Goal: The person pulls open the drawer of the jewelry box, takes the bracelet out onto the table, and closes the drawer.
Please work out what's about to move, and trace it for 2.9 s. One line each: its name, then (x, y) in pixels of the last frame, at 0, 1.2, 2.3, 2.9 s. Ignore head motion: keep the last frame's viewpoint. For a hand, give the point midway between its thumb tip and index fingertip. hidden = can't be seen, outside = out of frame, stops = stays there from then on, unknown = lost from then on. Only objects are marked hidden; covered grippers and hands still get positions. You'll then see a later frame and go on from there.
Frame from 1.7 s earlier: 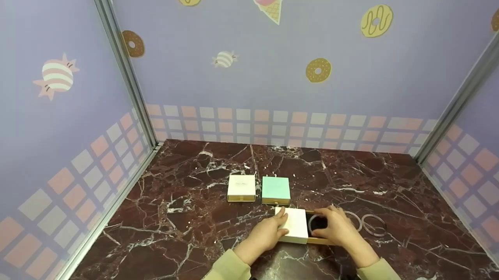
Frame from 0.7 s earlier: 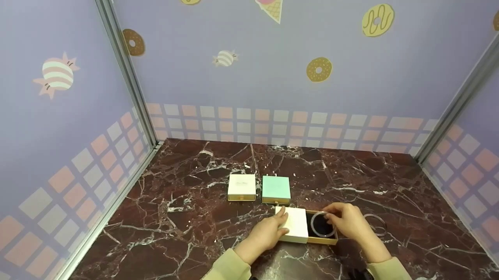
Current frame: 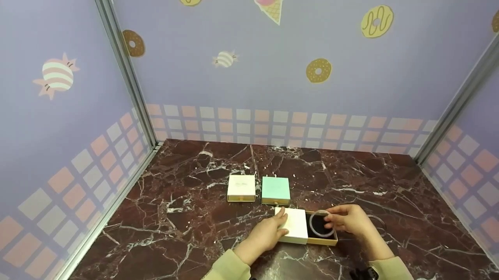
pale pink translucent bangle: (322, 223) (330, 217) (352, 213) (374, 213)
right hand: (323, 211) (332, 206) (354, 202) (373, 204)

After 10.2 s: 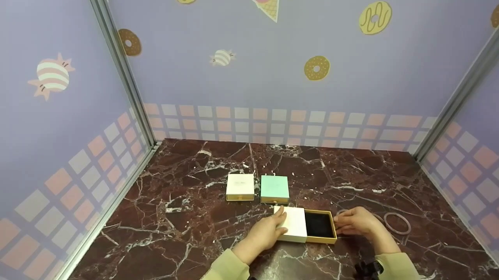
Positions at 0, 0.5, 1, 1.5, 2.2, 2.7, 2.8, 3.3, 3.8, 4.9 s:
right hand: (329, 218) (327, 221) (327, 221) (327, 221) (326, 221) (325, 221) (324, 221) (324, 220) (323, 220) (319, 220)

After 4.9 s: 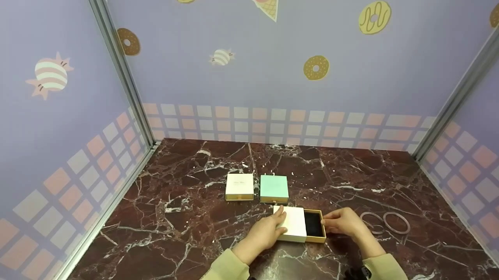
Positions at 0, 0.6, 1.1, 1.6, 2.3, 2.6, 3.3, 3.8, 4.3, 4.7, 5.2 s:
right hand: (318, 220) (315, 219) (313, 219) (311, 218) (307, 218) (306, 218) (302, 217) (301, 217) (300, 218) (302, 217) (301, 206)

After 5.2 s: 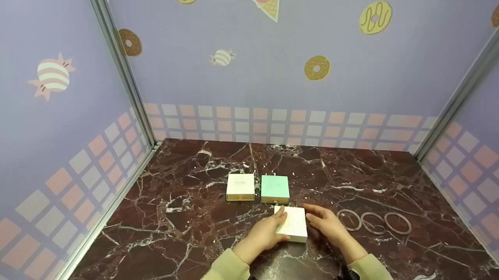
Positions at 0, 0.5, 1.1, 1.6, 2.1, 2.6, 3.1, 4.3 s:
white jewelry box with sliding drawer: (291, 224) (292, 225) (294, 224) (292, 225) (292, 226) (297, 224) (309, 214) (313, 193)
left hand: (286, 222) (285, 222) (277, 216) (272, 211) (275, 214) (282, 213) (293, 202) (298, 183)
right hand: (302, 206) (301, 207) (304, 216) (302, 221) (299, 223) (307, 218) (318, 207) (322, 189)

